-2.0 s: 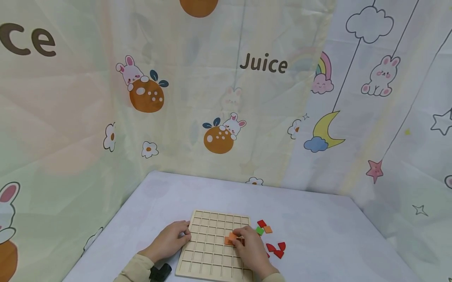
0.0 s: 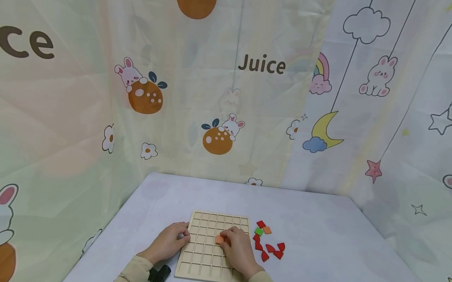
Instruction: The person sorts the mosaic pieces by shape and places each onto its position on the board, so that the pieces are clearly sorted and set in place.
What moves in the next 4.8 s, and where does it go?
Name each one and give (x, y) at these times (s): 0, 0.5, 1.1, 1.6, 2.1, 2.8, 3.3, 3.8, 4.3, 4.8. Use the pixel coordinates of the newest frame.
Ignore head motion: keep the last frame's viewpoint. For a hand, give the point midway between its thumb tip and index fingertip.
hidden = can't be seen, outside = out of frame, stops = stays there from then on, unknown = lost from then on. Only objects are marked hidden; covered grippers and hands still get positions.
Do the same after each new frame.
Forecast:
right hand: (220, 241) (219, 241) (220, 241) (230, 236) (244, 231) (264, 228) (271, 228) (273, 233) stops

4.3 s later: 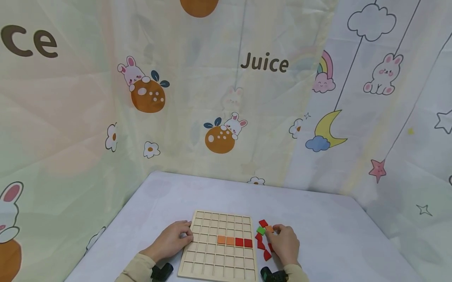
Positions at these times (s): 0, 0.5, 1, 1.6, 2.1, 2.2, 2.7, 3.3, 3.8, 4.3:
orange square tile: (269, 229) (270, 229) (268, 228) (264, 227) (259, 228) (258, 228) (249, 229) (239, 230) (232, 231) (225, 233)
right hand: (273, 233) (275, 232) (272, 230) (269, 230) (263, 230) (261, 230) (251, 230) (242, 232) (232, 234) (226, 235)

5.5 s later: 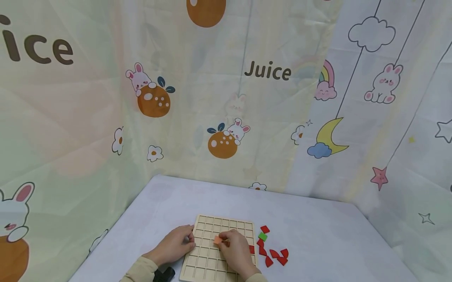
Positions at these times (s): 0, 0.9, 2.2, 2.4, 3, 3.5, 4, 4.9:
right hand: (218, 242) (216, 244) (227, 238) (232, 236) (248, 232) (259, 231) (265, 234) (268, 238)

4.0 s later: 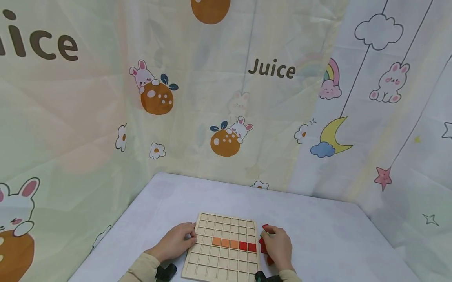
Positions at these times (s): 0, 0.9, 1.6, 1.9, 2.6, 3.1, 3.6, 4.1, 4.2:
green square tile: (264, 234) (264, 234) (264, 234) (264, 233) (252, 232) (245, 232) (236, 234) (228, 235) (226, 234)
right hand: (267, 232) (270, 237) (270, 237) (270, 235) (255, 234) (247, 234) (238, 237) (230, 237) (228, 236)

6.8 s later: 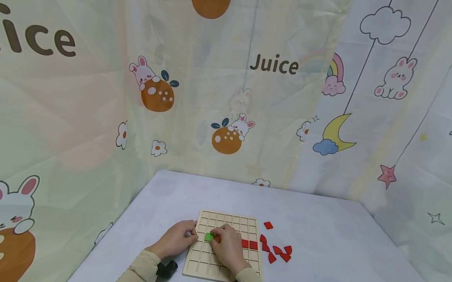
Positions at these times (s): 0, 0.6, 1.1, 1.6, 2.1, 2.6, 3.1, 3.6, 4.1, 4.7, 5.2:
red square tile: (268, 226) (268, 226) (268, 226) (268, 226) (268, 226) (268, 226) (268, 226) (269, 225) (268, 226) (266, 226) (259, 226)
right hand: (211, 239) (211, 239) (215, 234) (228, 230) (246, 226) (259, 224) (270, 226) (272, 228) (270, 228) (270, 229) (262, 227)

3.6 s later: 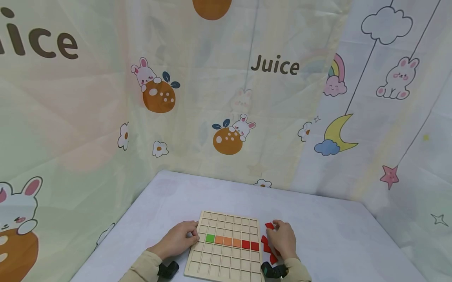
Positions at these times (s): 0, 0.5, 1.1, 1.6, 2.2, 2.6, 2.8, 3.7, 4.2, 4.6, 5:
red square tile: (270, 226) (269, 227) (268, 227) (260, 227) (246, 227) (236, 228) (230, 229) (212, 233) (205, 234) (202, 236) (201, 235)
right hand: (273, 228) (272, 229) (271, 230) (264, 227) (248, 228) (237, 229) (232, 230) (213, 234) (207, 236) (203, 238) (202, 239)

